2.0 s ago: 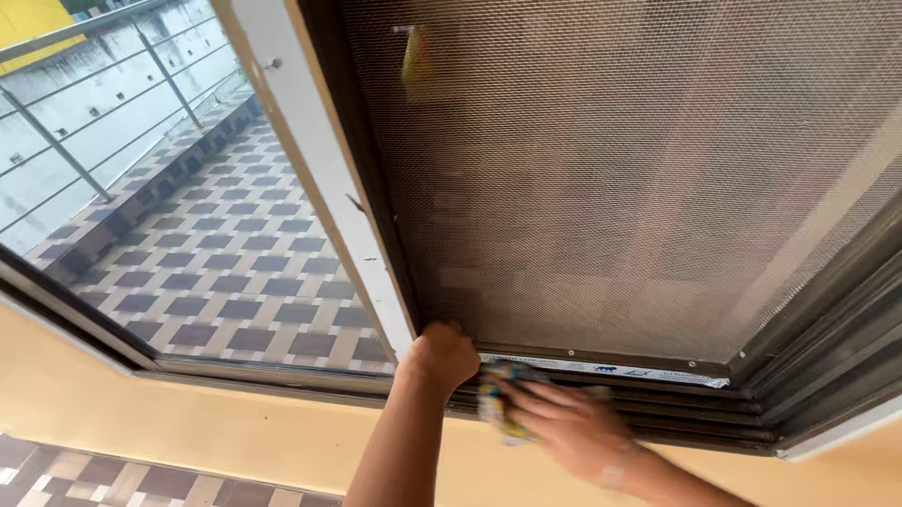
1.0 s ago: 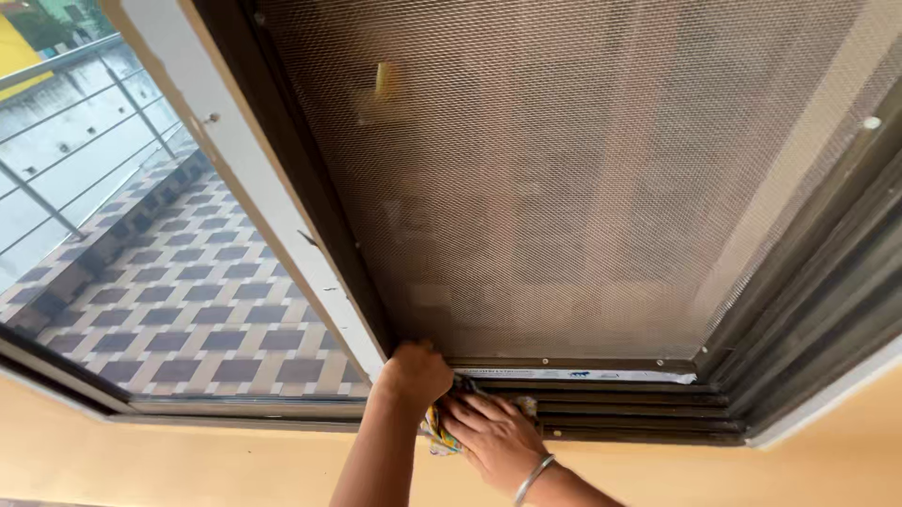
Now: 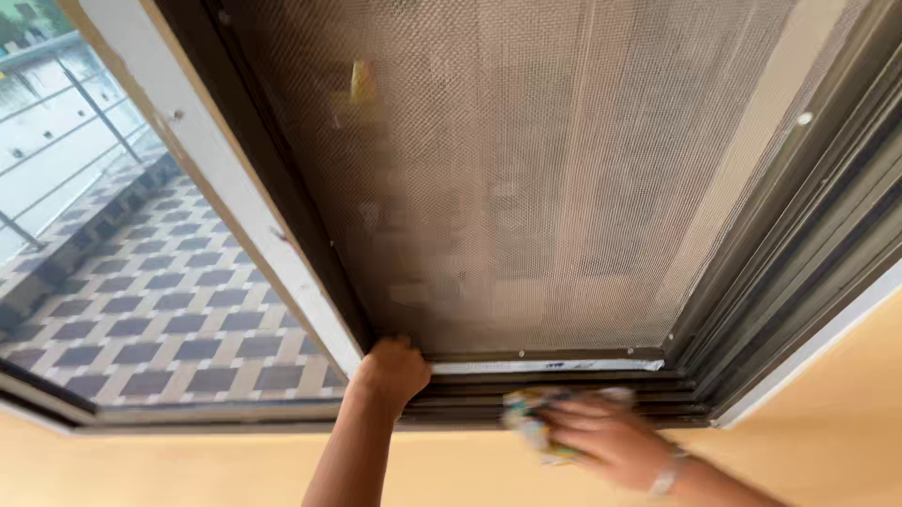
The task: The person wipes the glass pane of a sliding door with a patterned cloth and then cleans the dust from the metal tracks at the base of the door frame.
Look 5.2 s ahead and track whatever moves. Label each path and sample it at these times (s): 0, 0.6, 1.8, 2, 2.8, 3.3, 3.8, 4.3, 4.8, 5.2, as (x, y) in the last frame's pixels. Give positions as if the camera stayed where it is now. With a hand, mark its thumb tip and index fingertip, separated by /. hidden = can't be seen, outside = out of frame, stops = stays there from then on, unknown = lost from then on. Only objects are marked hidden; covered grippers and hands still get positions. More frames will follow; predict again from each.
multicolored patterned cloth: (547, 422) (440, 408) (541, 402) (451, 405) (442, 405) (595, 394) (507, 392) (455, 397) (593, 397) (445, 399)
right hand: (568, 459)/(544, 430) (458, 437)/(438, 405) (534, 425)/(529, 393) (430, 437)/(431, 392) (443, 430)/(423, 398) (593, 427)/(583, 386) (522, 421)/(509, 394) (439, 431)/(441, 402) (581, 423)/(581, 391) (454, 433)/(438, 401)

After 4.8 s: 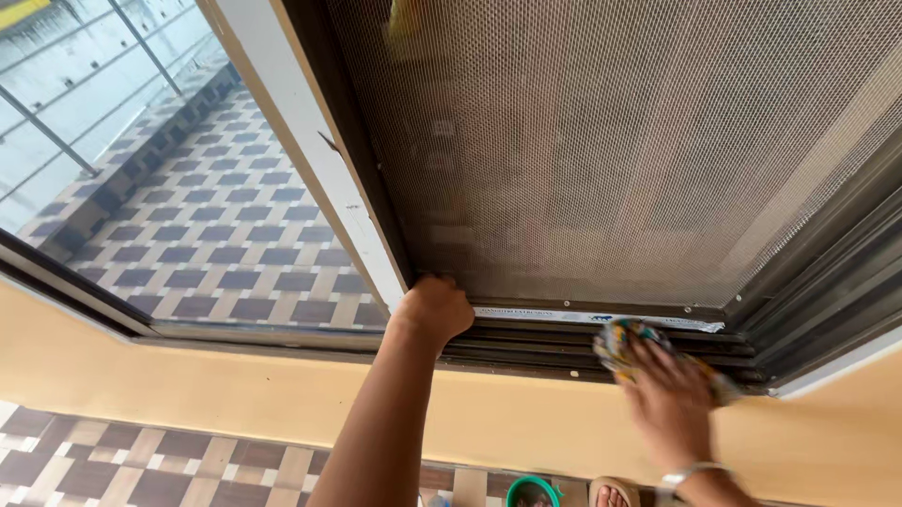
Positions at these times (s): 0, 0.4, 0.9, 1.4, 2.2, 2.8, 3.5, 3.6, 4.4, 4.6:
multicolored patterned cloth: (641, 355) (484, 342) (551, 346) (576, 362) (604, 354) (540, 344) (523, 349) (586, 349) (603, 351) (563, 350)
right hand: (625, 379)/(629, 348) (490, 376)/(476, 344) (546, 379)/(544, 342) (585, 402)/(573, 359) (600, 397)/(588, 348) (545, 376)/(534, 343) (532, 376)/(518, 344) (597, 382)/(588, 343) (596, 373)/(592, 339) (561, 372)/(556, 339)

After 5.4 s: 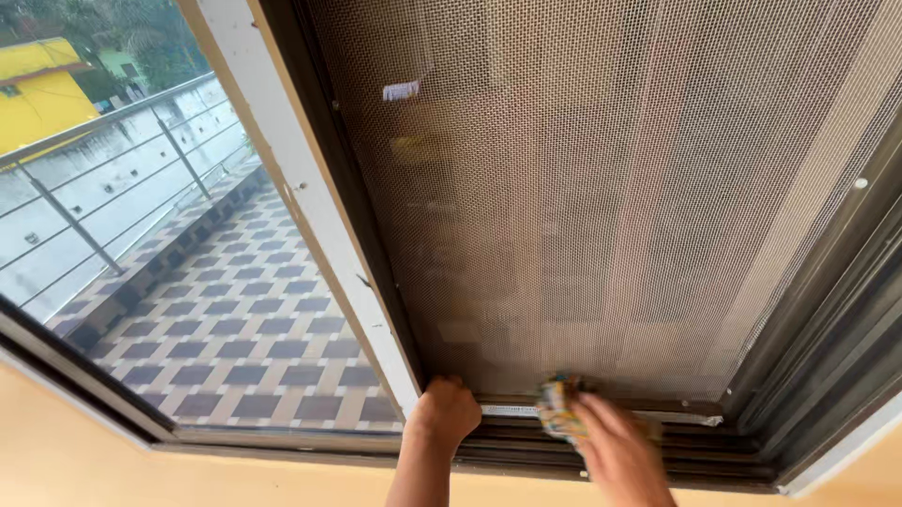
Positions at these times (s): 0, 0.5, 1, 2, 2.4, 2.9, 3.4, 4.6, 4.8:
multicolored patterned cloth: (567, 410) (515, 417) (644, 435) (568, 453) (492, 446) (540, 451) (506, 449) (684, 457) (672, 461)
left hand: (454, 418)/(450, 420) (461, 417)/(455, 420) (455, 420)/(451, 423) (457, 418)/(452, 421) (458, 419)/(453, 422) (450, 427)/(446, 424) (458, 424)/(453, 425) (454, 425)/(446, 424) (541, 428)/(544, 409)
right hand: (580, 440)/(576, 399) (471, 441)/(456, 412) (669, 439)/(652, 403) (563, 491)/(550, 449) (476, 481)/(467, 445) (547, 476)/(534, 437) (524, 485)/(511, 452) (706, 482)/(694, 438) (648, 475)/(644, 442)

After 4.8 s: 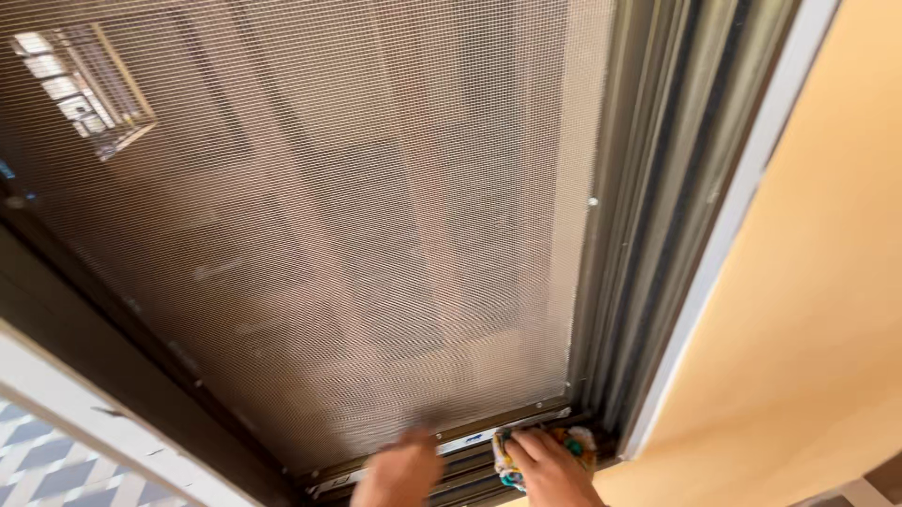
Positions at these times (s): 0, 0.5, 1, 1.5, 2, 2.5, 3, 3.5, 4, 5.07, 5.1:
multicolored patterned cloth: (538, 452) (575, 456) (548, 454) (543, 451) (540, 448) (542, 446) (540, 439) (538, 428) (525, 447) (459, 454) (458, 456)
left hand: (418, 466)/(419, 444) (501, 453)/(506, 420) (493, 455)/(501, 430) (490, 450)/(505, 430) (483, 450)/(489, 432) (501, 460)/(495, 409) (493, 445)/(498, 414) (485, 428)/(499, 407) (472, 461)/(499, 420) (385, 482)/(387, 471) (380, 483)/(382, 475)
right hand: (522, 473)/(513, 443) (517, 466)/(517, 438) (505, 462)/(506, 443) (505, 464)/(508, 447) (497, 470)/(495, 452) (498, 466)/(495, 448) (505, 460)/(498, 447) (526, 456)/(509, 441) (514, 476)/(495, 453) (460, 492)/(442, 458) (455, 495)/(436, 461)

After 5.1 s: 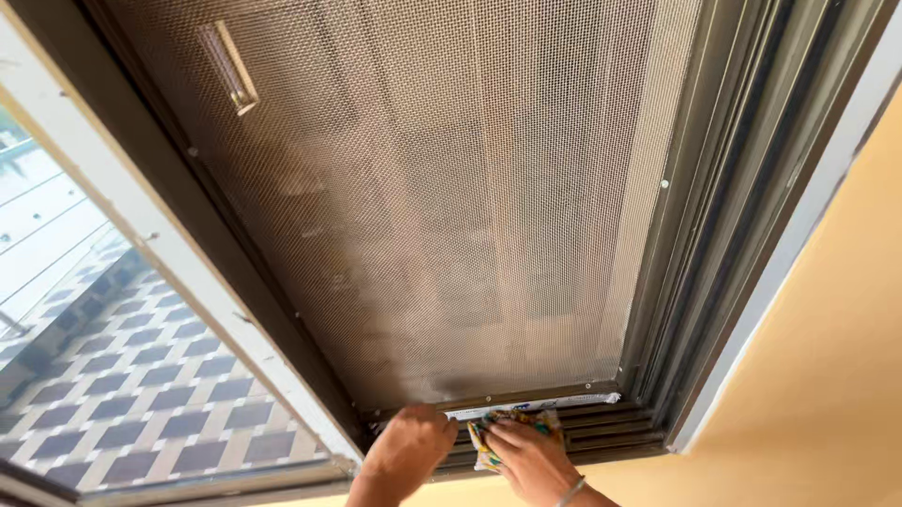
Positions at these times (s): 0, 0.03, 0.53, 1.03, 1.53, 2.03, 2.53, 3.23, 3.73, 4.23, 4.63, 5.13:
multicolored patterned cloth: (507, 434) (506, 435) (465, 447) (436, 458) (533, 443) (486, 451) (467, 457) (462, 455) (516, 462) (423, 462) (485, 448) (478, 463)
left hand: (437, 444)/(439, 434) (433, 444)/(435, 437) (365, 429)/(362, 430) (360, 431)/(352, 433) (363, 422)/(355, 432) (355, 413)/(345, 407) (350, 426)/(339, 425) stops
right hand: (505, 470)/(490, 435) (499, 471)/(484, 436) (470, 463)/(452, 441) (450, 483)/(426, 455) (550, 478)/(525, 442) (491, 484)/(464, 455) (462, 489)/(443, 462) outside/(443, 472) (528, 495)/(501, 477) (423, 503)/(395, 473) (475, 493)/(452, 450) (481, 502)/(447, 467)

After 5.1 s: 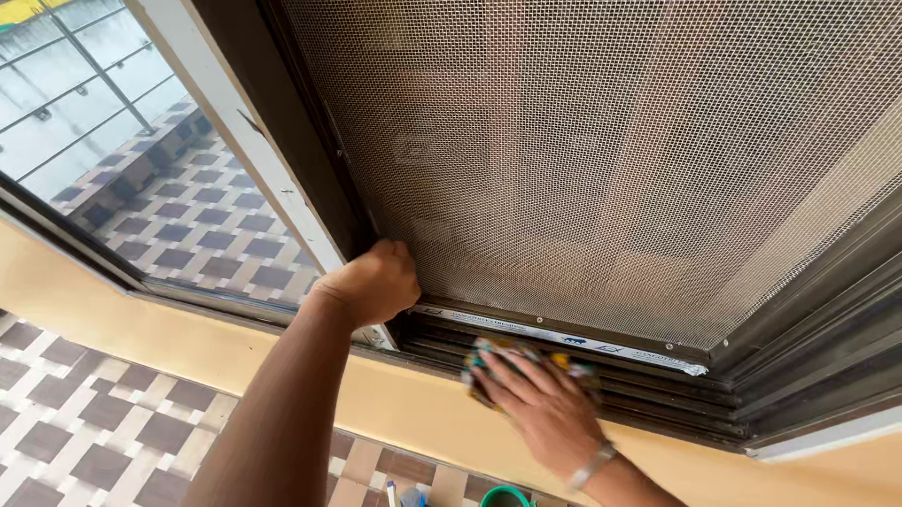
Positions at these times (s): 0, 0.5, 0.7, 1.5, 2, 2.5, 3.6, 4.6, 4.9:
multicolored patterned cloth: (516, 375) (467, 360) (557, 381) (590, 386) (514, 369) (495, 357) (536, 380) (561, 381) (451, 354)
right hand: (506, 412)/(481, 367) (458, 393)/(433, 352) (556, 412)/(517, 367) (592, 417)/(551, 377) (513, 386)/(476, 361) (495, 373)/(458, 356) (543, 403)/(500, 374) (544, 428)/(528, 380) (435, 397)/(416, 358)

